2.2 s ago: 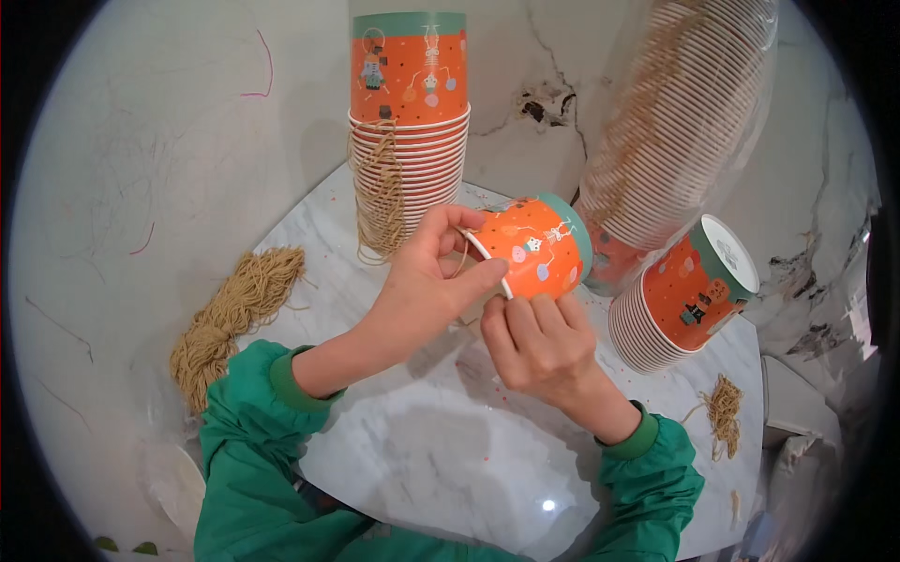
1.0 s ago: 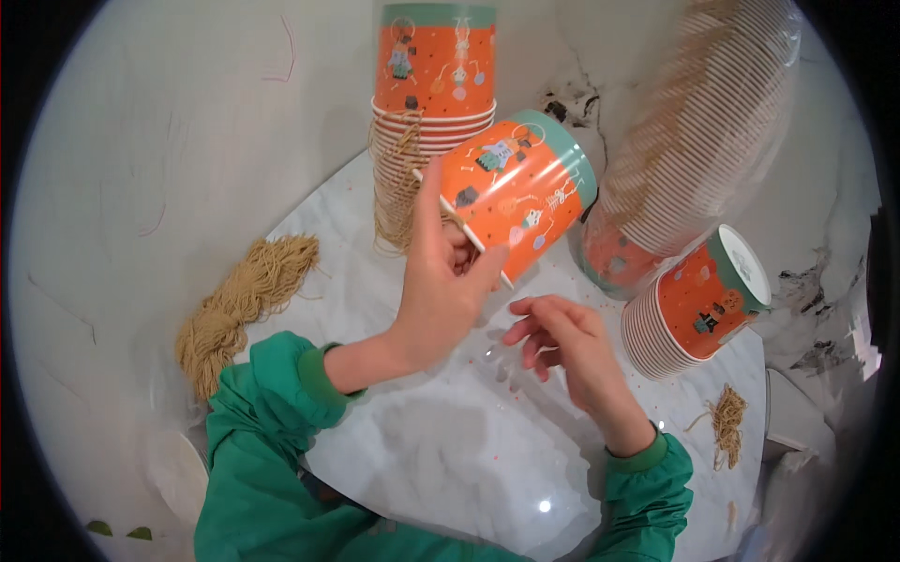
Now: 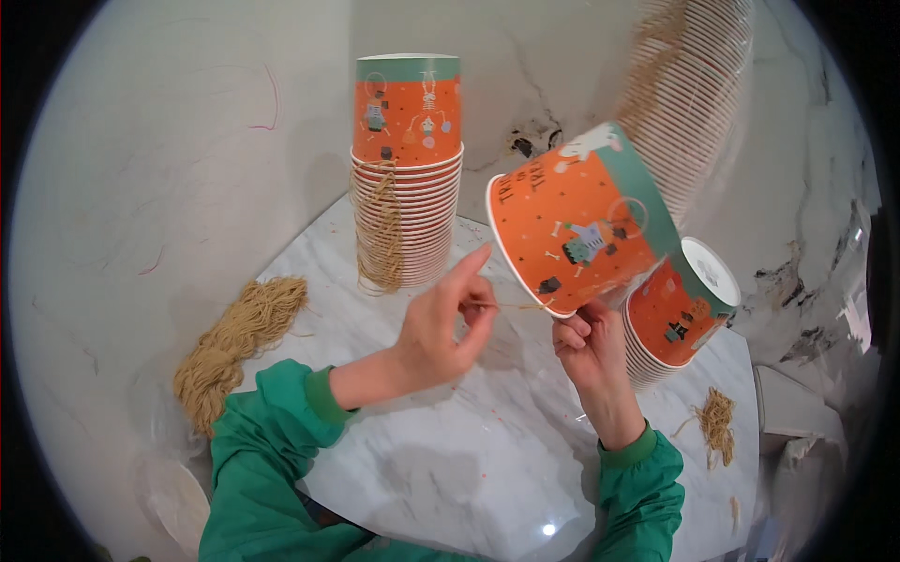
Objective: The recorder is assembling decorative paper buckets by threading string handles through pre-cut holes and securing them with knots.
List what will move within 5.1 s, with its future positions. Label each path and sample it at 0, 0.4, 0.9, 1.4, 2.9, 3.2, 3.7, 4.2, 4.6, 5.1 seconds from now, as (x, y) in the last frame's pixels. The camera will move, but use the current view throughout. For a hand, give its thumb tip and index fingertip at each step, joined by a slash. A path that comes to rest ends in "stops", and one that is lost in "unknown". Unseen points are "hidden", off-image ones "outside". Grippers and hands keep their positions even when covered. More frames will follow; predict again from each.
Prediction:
orange paper bucket with string handle: (579, 222) (567, 235) (550, 286) (560, 285) (557, 245) (536, 215) (484, 189) (460, 131) (445, 41) (419, 37)
left hand: (488, 312)/(485, 249) (471, 239)/(474, 228) (480, 223)/(483, 225) (484, 240)/(485, 244) (467, 190)/(492, 200) (439, 179)/(461, 162) (391, 144)/(428, 140) (353, 97)/(391, 90) outside/(367, 33) (353, 18)/(368, 31)
right hand: (584, 293)/(581, 290) (586, 293)/(583, 291) (582, 294)/(570, 280) (592, 287)/(576, 271) (587, 265)/(579, 254) (574, 237)/(565, 223) (555, 207)/(543, 206) (560, 154)/(529, 147) (471, 99)/(495, 59) (436, 67)/(451, 68)

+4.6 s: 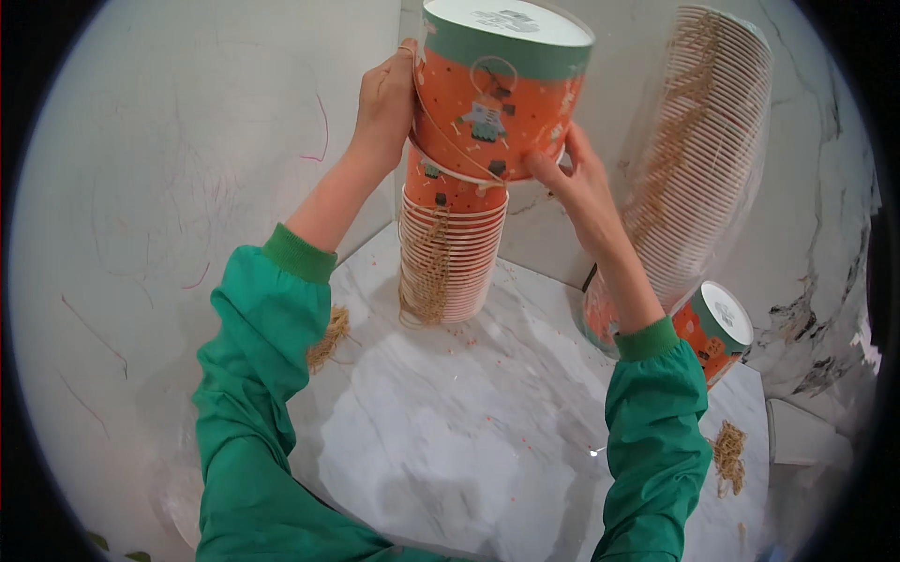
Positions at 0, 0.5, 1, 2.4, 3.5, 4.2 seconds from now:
orange paper bucket with string handle: (496, 91) (466, 81) (457, 101) (460, 146) stops
left hand: (406, 43)/(428, 80) (407, 59)/(421, 73) (415, 81)/(429, 89) (419, 123)/(436, 130) (417, 143)/(433, 149) (380, 176)/(390, 178)
right hand: (525, 156)/(542, 113) (490, 118)/(498, 116) (488, 129)/(491, 142) (478, 194)/(515, 172) (482, 204)/(520, 178) (508, 365)/(526, 320)

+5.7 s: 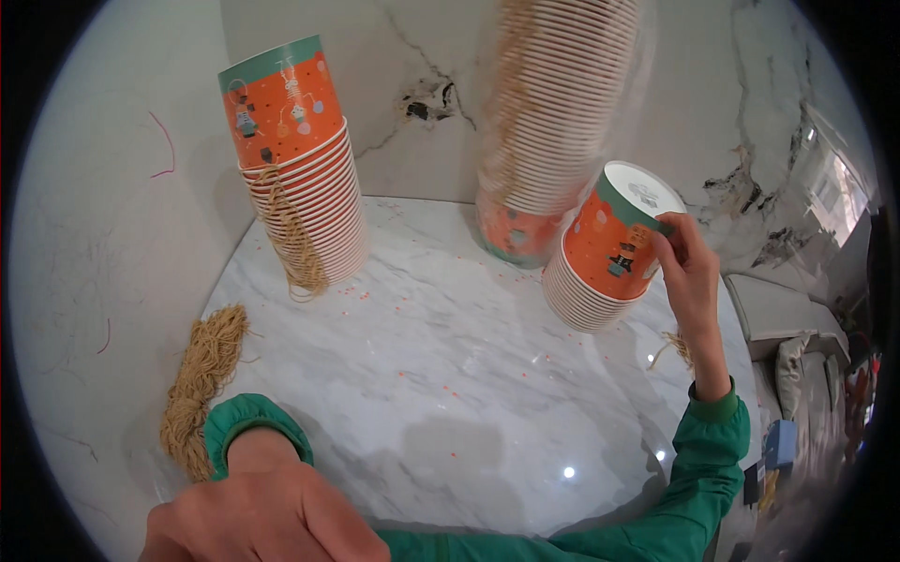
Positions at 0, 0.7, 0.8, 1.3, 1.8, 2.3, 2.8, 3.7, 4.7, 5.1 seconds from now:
orange paper bucket: (622, 232) (631, 224) (632, 216) (656, 220) (648, 217) (690, 196) (704, 217) (524, 234) (469, 234) (460, 240)
right hand: (659, 237)/(660, 221) (681, 218)/(681, 215) (686, 213)/(684, 211) (713, 239)/(712, 233) (720, 230)/(716, 222) (764, 237)/(760, 225) (769, 296)/(768, 286) (586, 294)/(585, 279) (507, 302)/(515, 288) (511, 309)/(507, 288)

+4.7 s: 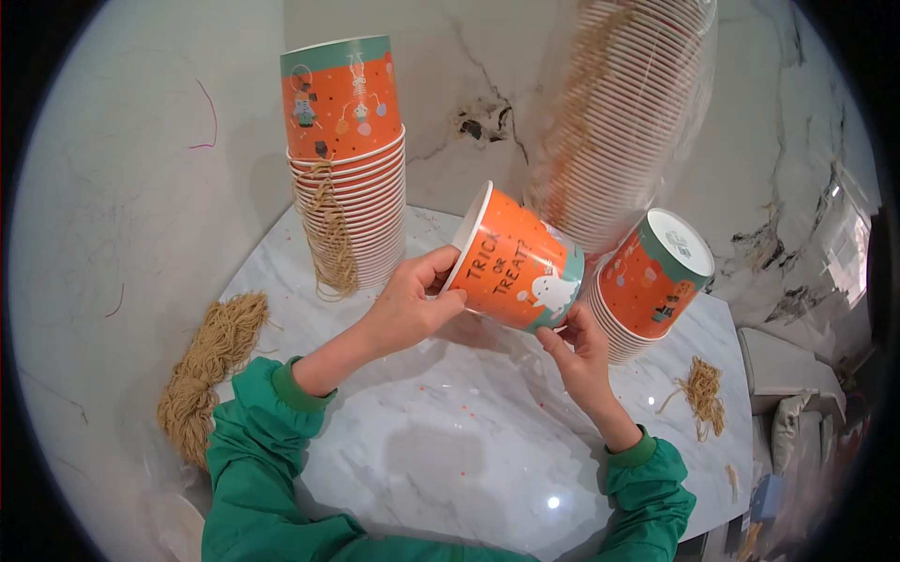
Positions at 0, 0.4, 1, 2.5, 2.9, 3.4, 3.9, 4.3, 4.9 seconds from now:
orange paper bucket: (515, 261) (506, 265) (513, 274) (501, 276) (495, 264) (493, 265) (510, 269) stops
left hand: (460, 297)/(471, 282) (469, 281)/(476, 258) (475, 309)/(491, 283) (484, 315)/(497, 289) (480, 320)/(497, 292) (478, 333)/(502, 312) (462, 335)/(481, 328) (486, 352)/(492, 345) (459, 319)/(470, 310)
right hand: (539, 332)/(548, 319) (539, 339)/(540, 318) (573, 307)/(573, 305) (574, 303)/(568, 289) (549, 327)/(552, 308) (521, 345)/(517, 333) (565, 328)/(561, 294) (540, 344)/(539, 333) (546, 339)/(545, 326)

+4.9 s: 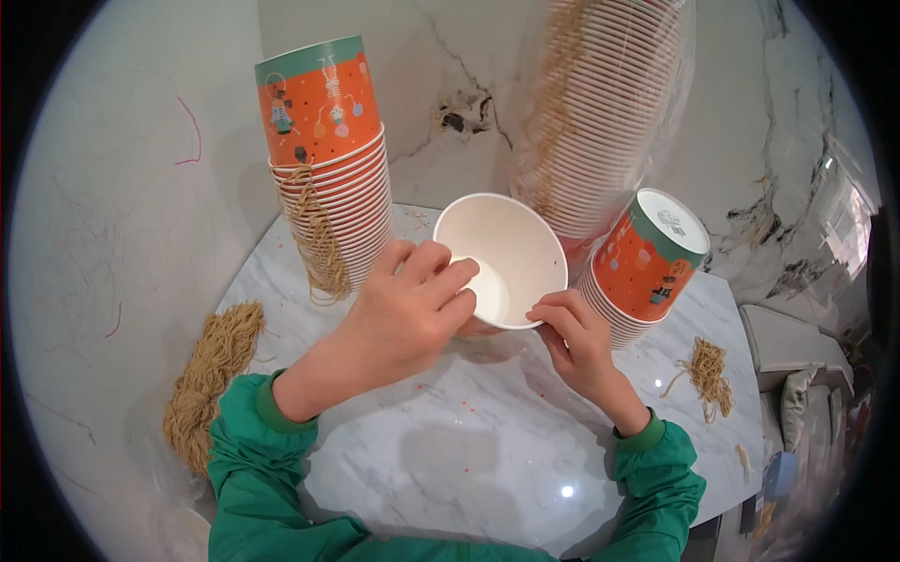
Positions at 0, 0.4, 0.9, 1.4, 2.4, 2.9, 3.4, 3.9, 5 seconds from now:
orange paper bucket: (499, 264) (497, 269) (505, 287) stops
piece of tan string: hidden hidden hidden hidden (673, 381) (671, 363) (590, 388) (585, 397) (545, 403)
left hand: (447, 314)/(458, 304) (477, 355)/(485, 343) (433, 315)/(447, 308) (463, 333)/(471, 322) (467, 335)/(476, 325) (485, 365)/(509, 344) (530, 406)/(536, 399) (551, 407)/(554, 407) (474, 414)/(473, 414)
right hand: (540, 328)/(538, 315) (538, 339)/(534, 326) (545, 351)/(544, 339) (579, 372)/(575, 357) (685, 359)/(686, 358) (631, 367)/(636, 359) (566, 395)/(566, 391) (565, 404)/(569, 387) (691, 362)/(690, 359)

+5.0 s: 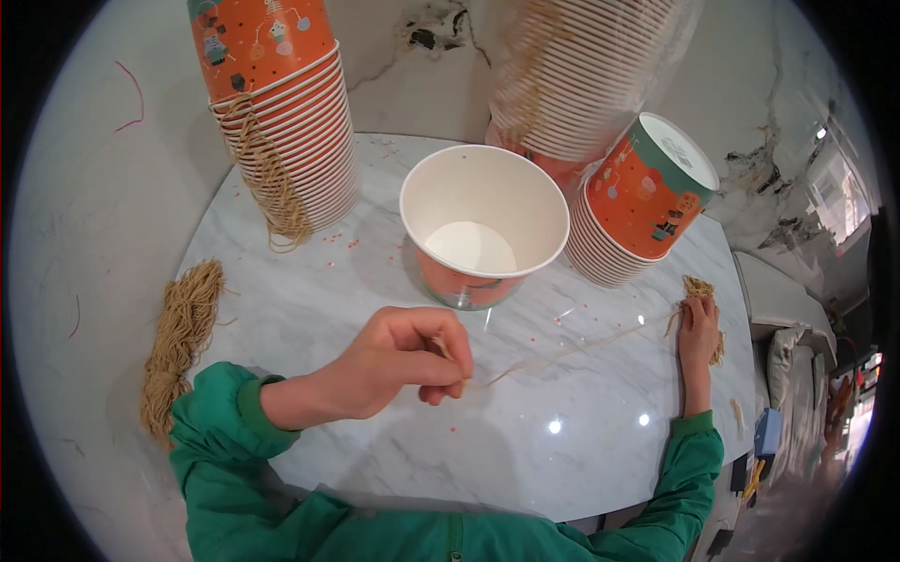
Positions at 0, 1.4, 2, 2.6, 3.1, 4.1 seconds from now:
piece of tan string: (541, 358) (538, 371) (544, 370) (478, 384) (513, 384) (505, 384)
left hand: (458, 372)/(458, 373) (509, 386)/(513, 380) (537, 363)/(538, 363) (514, 346)/(523, 342) (497, 317)/(504, 314) (488, 297)/(500, 316)
right hand: (688, 308)/(686, 305) (553, 500)/(552, 489) (556, 487)/(551, 478) (552, 332)/(537, 290) (523, 316)/(516, 321) (528, 325)/(530, 313)

